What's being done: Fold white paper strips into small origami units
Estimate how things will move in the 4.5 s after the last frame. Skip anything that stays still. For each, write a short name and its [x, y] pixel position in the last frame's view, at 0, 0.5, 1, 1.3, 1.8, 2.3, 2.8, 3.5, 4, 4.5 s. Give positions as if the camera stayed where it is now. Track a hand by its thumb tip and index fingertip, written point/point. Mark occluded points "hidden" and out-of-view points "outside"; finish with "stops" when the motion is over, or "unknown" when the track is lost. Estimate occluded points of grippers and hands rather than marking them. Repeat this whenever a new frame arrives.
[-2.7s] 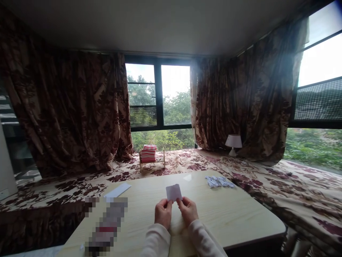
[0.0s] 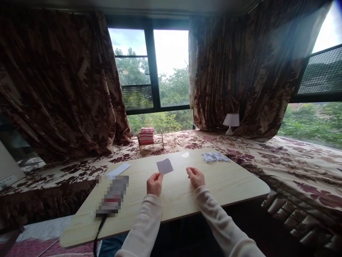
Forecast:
small white paper piece: [165, 166] [175, 176] [174, 179] [174, 182] [172, 181] [171, 181] [173, 182] [174, 179] stops
left hand: [164, 172]/[163, 170] [172, 176]/[173, 179] [173, 178]/[174, 180] [172, 179]/[173, 183] [170, 180]/[170, 178] [167, 178]/[166, 176] [170, 177]/[165, 175] [170, 177]/[168, 175] [170, 177]/[168, 175] [173, 179]/[173, 177]
right hand: [185, 167]/[185, 166] [177, 176]/[176, 178] [176, 181]/[174, 181] [178, 182]/[171, 179] [179, 184]/[172, 183] [178, 184]/[173, 184] [176, 184]/[170, 181] [178, 174]/[176, 176] [178, 172]/[176, 177] [177, 175]/[177, 178]

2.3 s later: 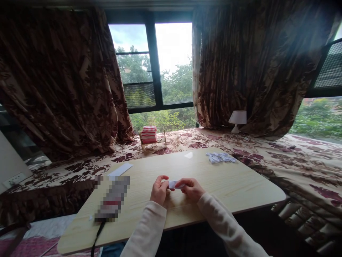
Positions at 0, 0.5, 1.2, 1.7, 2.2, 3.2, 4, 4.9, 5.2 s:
small white paper piece: [174, 184] [176, 186] [177, 183] [177, 183] [178, 184] [179, 179] [183, 180] [188, 176] [185, 180]
left hand: [169, 181]/[169, 179] [172, 180]/[168, 178] [173, 181]/[170, 178] [173, 181]/[171, 178] [176, 182]/[176, 180] [177, 178]/[176, 178] [182, 182]/[181, 182] [183, 184]/[182, 189] [184, 182]/[185, 183]
right hand: [181, 188]/[176, 188] [179, 188]/[173, 184] [181, 177]/[179, 180] [181, 175]/[179, 180] [180, 179]/[180, 181] [179, 179]/[180, 182] [182, 180]/[183, 183] [186, 171]/[184, 169] [181, 176]/[182, 180]

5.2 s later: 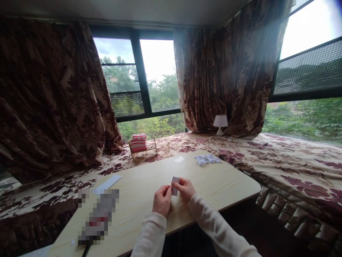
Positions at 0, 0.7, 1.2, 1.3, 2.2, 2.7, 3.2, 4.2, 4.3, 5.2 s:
left hand: [173, 188]/[175, 189] [173, 187]/[173, 186] [171, 187]/[172, 189] [172, 188]/[173, 191] [174, 190]/[174, 197] [171, 189]/[171, 196] [168, 186]/[167, 186] [172, 187]/[172, 186] stops
right hand: [171, 182]/[172, 186] [171, 179]/[171, 177] [173, 181]/[174, 185] [171, 186]/[174, 190] [173, 178]/[172, 177] [178, 174]/[175, 182] [176, 180]/[175, 183] [170, 186]/[171, 187] [170, 186]/[172, 189] [174, 179]/[173, 180]

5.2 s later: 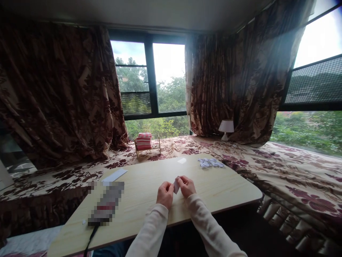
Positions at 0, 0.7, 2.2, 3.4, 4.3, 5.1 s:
left hand: [174, 183]/[173, 180] [175, 183]/[174, 181] [169, 182]/[171, 186] [168, 180]/[168, 188] [175, 186]/[173, 180] [171, 183]/[173, 183]
right hand: [176, 175]/[176, 177] [173, 181]/[175, 184] [178, 177]/[176, 177] [176, 180]/[174, 182] [175, 181]/[175, 186] [174, 182]/[175, 183]

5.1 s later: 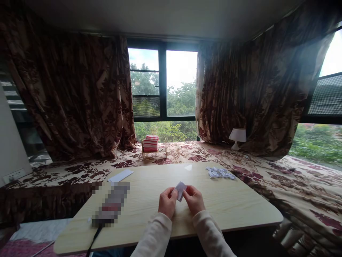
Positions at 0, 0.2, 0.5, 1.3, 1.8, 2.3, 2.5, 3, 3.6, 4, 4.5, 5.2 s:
small white paper piece: [180, 190] [180, 193] [181, 188] [180, 200] [181, 191] [182, 200] [188, 205] [176, 220] [181, 221] [179, 225] [178, 226] [176, 226]
left hand: [178, 191]/[179, 191] [179, 195]/[180, 192] [178, 190]/[178, 191] [175, 188]/[175, 193] [178, 198]/[181, 193] [177, 192]/[179, 188] [181, 191]/[184, 189] [168, 210]/[178, 205] [178, 246]/[181, 224] [178, 248]/[181, 222] [177, 249]/[180, 222] [172, 246]/[178, 227]
right hand: [181, 190]/[182, 191] [182, 191]/[184, 188] [184, 188]/[182, 198] [189, 195]/[191, 198] [185, 188]/[186, 191] [192, 188]/[189, 188] [187, 193]/[184, 193] [179, 203]/[178, 204] [184, 211]/[180, 207] [181, 214]/[179, 218] [181, 222]/[180, 226] [181, 222]/[179, 228]

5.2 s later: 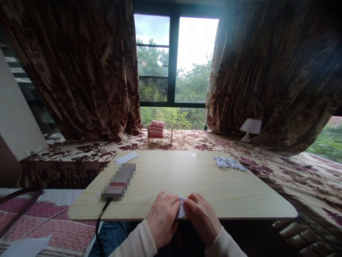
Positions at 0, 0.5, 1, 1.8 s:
left hand: [176, 225]/[183, 208] [176, 222]/[183, 210] [175, 223]/[183, 212] [186, 239]/[185, 201]
right hand: [186, 204]/[184, 209] [186, 206]/[183, 210] [186, 206]/[184, 211] [194, 214]/[182, 213]

